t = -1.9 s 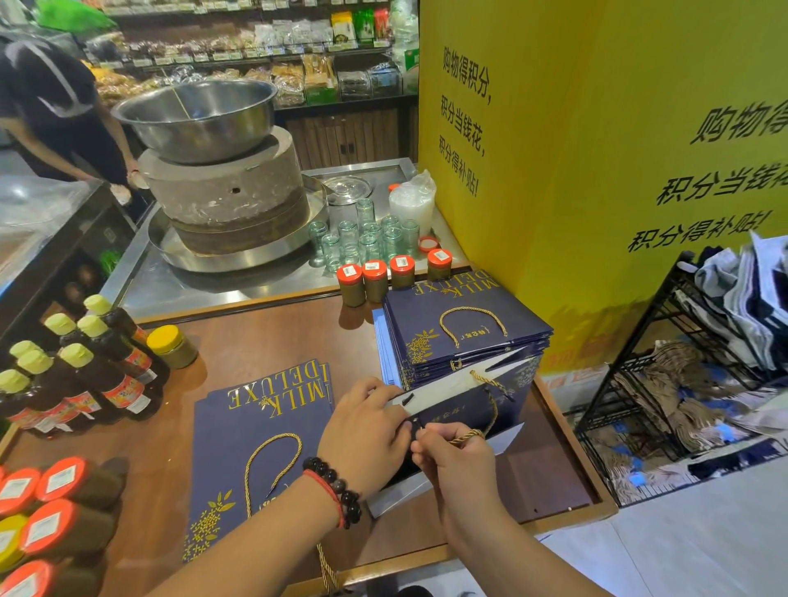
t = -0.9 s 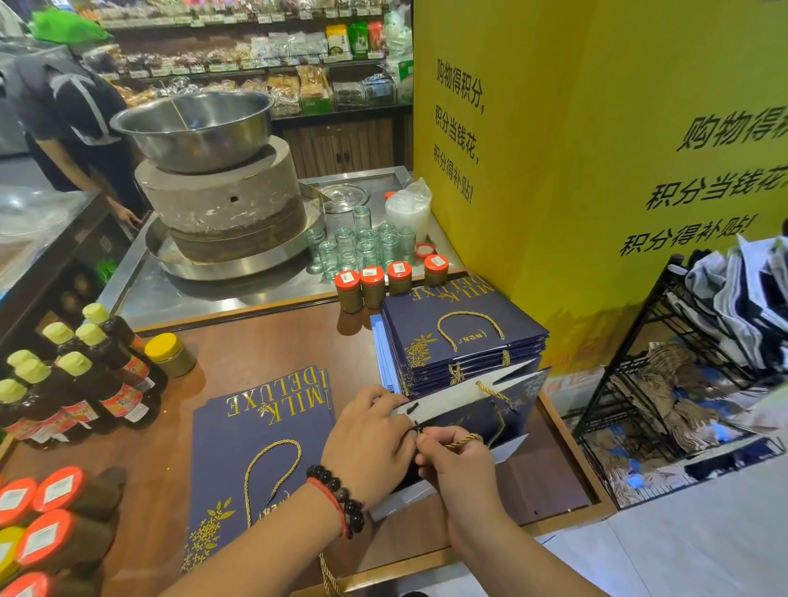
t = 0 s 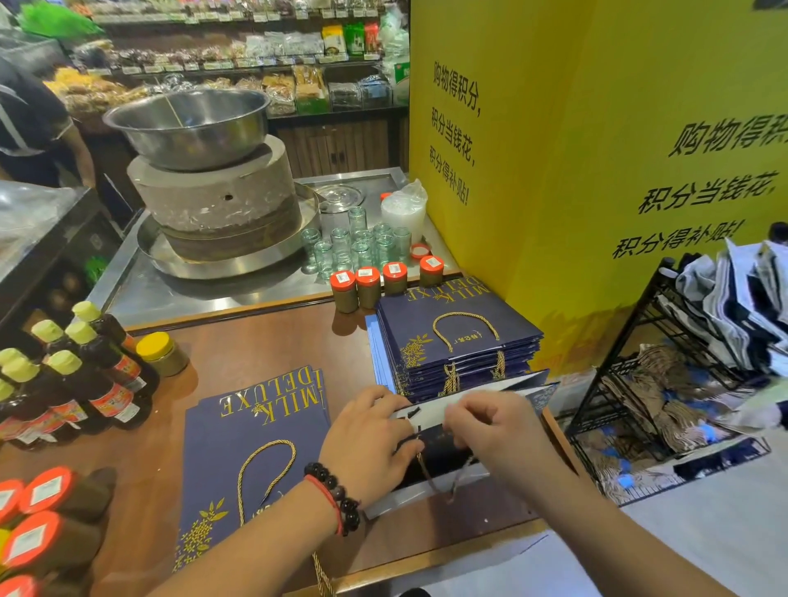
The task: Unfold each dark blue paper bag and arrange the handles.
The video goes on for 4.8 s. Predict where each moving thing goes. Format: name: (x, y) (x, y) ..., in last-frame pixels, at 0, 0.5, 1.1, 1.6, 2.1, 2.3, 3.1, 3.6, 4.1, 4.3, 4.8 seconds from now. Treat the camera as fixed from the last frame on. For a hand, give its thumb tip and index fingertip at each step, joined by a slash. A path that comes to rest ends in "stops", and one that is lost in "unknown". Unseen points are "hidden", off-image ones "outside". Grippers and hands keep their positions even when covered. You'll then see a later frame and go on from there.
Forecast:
dark blue paper bag with gold rope handles: (443, 453) (452, 466) (449, 466) (443, 465) (435, 460) (434, 459) (445, 440) (456, 425) (449, 434) (450, 437) (453, 426)
left hand: (423, 438)/(410, 439) (419, 451)/(414, 448) (419, 452)/(417, 440) (407, 449)/(414, 437) (404, 448)/(416, 436) (402, 444)/(419, 433) (407, 430)/(408, 426) (404, 423)/(403, 431) (403, 412)/(399, 422) (404, 416)/(401, 422) (399, 411)/(402, 404)
right hand: (447, 408)/(457, 441) (423, 428)/(432, 449) (420, 426)/(424, 438) (417, 416)/(429, 434) (417, 408)/(424, 427) (419, 408)/(425, 427) (448, 381)/(448, 383) (403, 445)/(407, 454) (402, 502)/(409, 507) (404, 508)/(414, 513) (416, 482)/(431, 484)

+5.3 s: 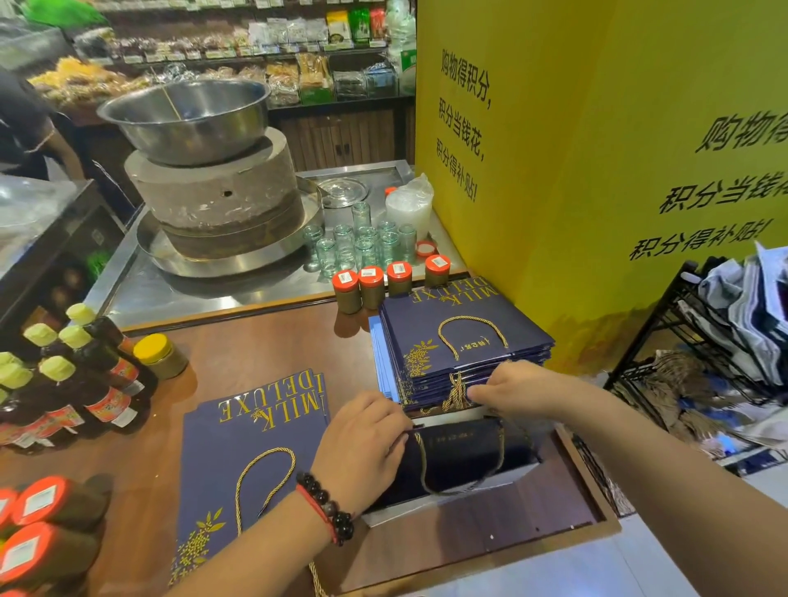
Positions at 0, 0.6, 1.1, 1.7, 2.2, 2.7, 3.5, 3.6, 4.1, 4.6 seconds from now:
dark blue paper bag with gold rope handles: (458, 455) (459, 454) (463, 459) (463, 459) (465, 452) (474, 444) (454, 484) stops
left hand: (406, 440)/(408, 433) (404, 447)/(412, 415) (405, 446)/(413, 426) (404, 450)/(411, 431) (417, 438)/(416, 426) (444, 492)/(448, 485) outside/(445, 573) outside/(451, 573) outside/(445, 564) outside/(417, 568)
right hand: (469, 387)/(500, 410) (490, 361)/(493, 385) (522, 342)/(519, 356) (526, 337)/(522, 360) (514, 418)/(511, 409) (551, 463)/(532, 450) (524, 584)/(511, 542) outside/(496, 543) outside/(486, 583) outside/(531, 548)

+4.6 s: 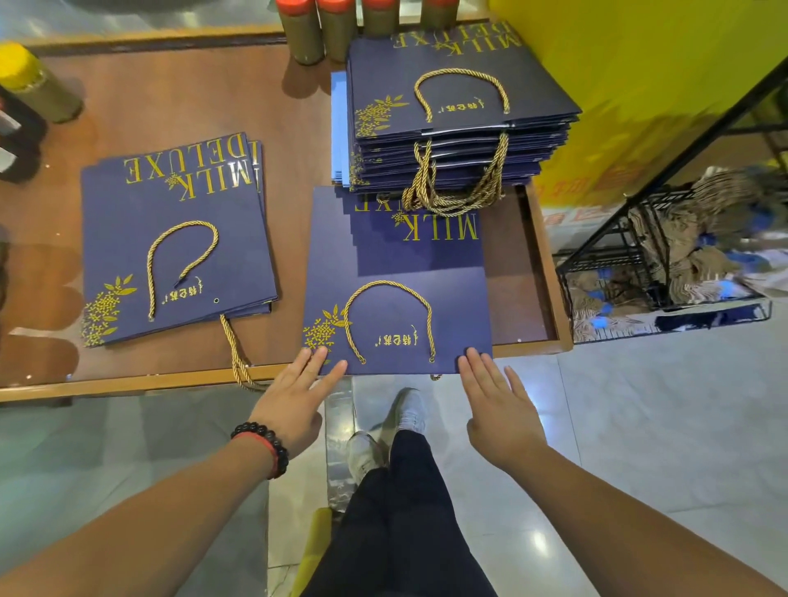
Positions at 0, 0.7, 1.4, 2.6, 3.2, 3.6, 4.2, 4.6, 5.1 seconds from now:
dark blue paper bag with gold rope handles: (396, 286) (404, 300) (382, 327) (436, 139) (454, 94) (451, 96) (456, 76) stops
left hand: (310, 404)/(341, 353) (324, 377)/(323, 365) (280, 404)/(280, 395) (341, 185)/(327, 192) (383, 115)/(378, 142) (383, 108)/(377, 115) (371, 123)/(357, 119) (247, 239)/(240, 222) (110, 339)/(105, 309)
right hand: (476, 408)/(468, 352) (460, 358)/(479, 350) (482, 368)/(482, 387) (567, 163)/(560, 175) (565, 81)/(562, 112) (548, 91)/(549, 103) (478, 95)/(476, 83) (302, 227)/(304, 213) (218, 303)/(251, 273)

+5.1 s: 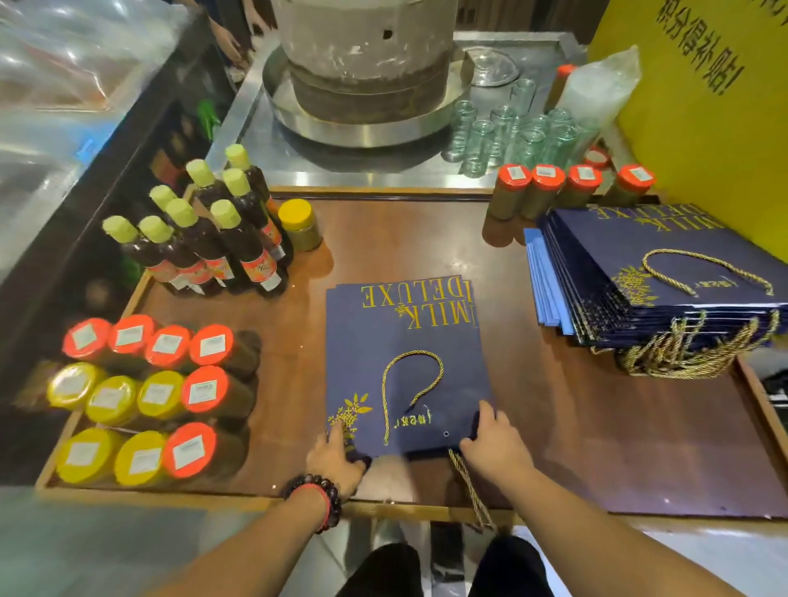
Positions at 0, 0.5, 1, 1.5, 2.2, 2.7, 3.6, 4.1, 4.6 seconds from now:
dark blue paper bag with gold rope handles: (406, 367) (405, 369) (455, 369) (611, 405) (704, 427) (695, 413) (681, 416) (697, 421) (716, 425)
left hand: (361, 462)/(346, 427) (352, 447)/(322, 393) (391, 386)/(388, 378) (587, 367)/(551, 371) (705, 367)/(655, 389) (662, 349)/(706, 329) (779, 362)/(723, 356) outside/(773, 361) outside/(773, 368)
right hand: (464, 439)/(482, 409) (487, 422)/(487, 418) (561, 415)/(566, 409) (701, 357)/(653, 350) (748, 376)/(784, 403) outside outside outside outside

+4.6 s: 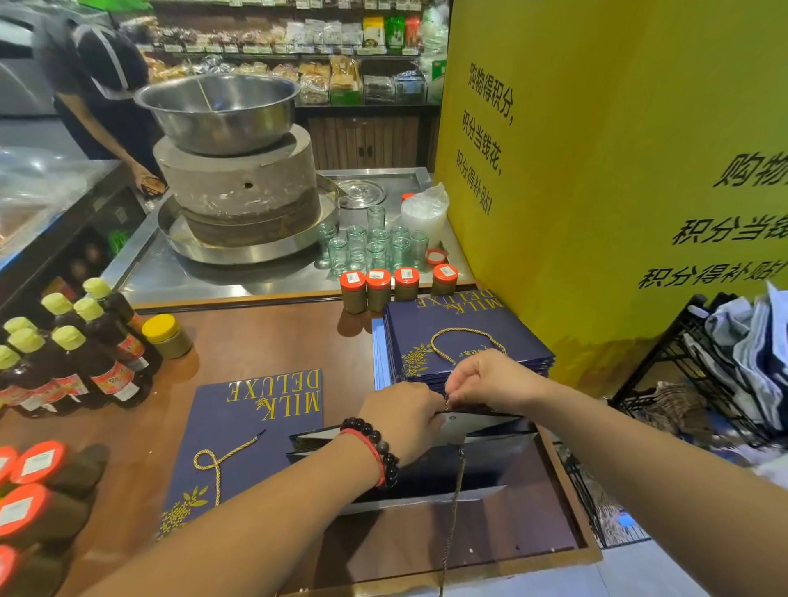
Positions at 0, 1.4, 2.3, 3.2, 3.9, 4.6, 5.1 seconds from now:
dark blue paper bag with gold rope handles: (428, 465) (433, 471) (421, 472) (416, 465) (404, 451) (391, 447) (404, 452)
left hand: (444, 406)/(432, 414) (441, 400)/(440, 410) (432, 403)/(431, 414) (426, 381)/(418, 392) (352, 432)/(351, 425) (348, 422)/(346, 416) (348, 423)/(346, 416)
right hand: (449, 401)/(449, 400) (469, 414)/(461, 406) (446, 406)/(458, 416) (458, 432)/(467, 437) (448, 420)/(453, 408) (441, 468)/(440, 476) (524, 591)/outside

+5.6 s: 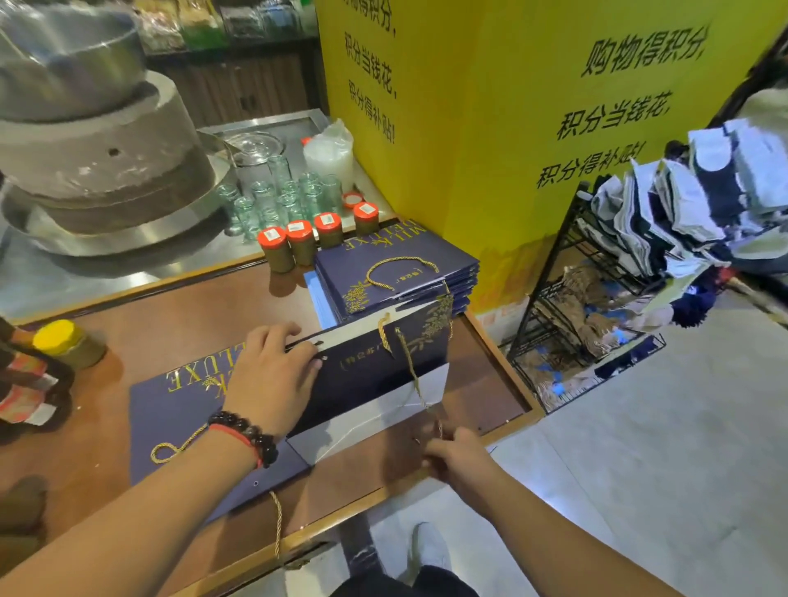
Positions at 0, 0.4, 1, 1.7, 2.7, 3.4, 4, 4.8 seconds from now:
dark blue paper bag with gold rope handles: (363, 375) (358, 375) (369, 371) (370, 375) (374, 378) (368, 394) (368, 388) (380, 377)
left hand: (308, 365)/(305, 361) (314, 378)/(306, 376) (318, 383)/(310, 387) (318, 380)/(314, 385) (328, 387)/(317, 389) (331, 402)/(321, 389) (324, 401)/(318, 397) (320, 392)/(315, 391)
right hand: (424, 454)/(421, 445) (341, 394)/(339, 390) (340, 391)/(337, 386) (338, 390)/(337, 385) (355, 390)/(339, 402) (322, 375)/(324, 391) (339, 321)/(342, 337) (321, 408)/(324, 421)

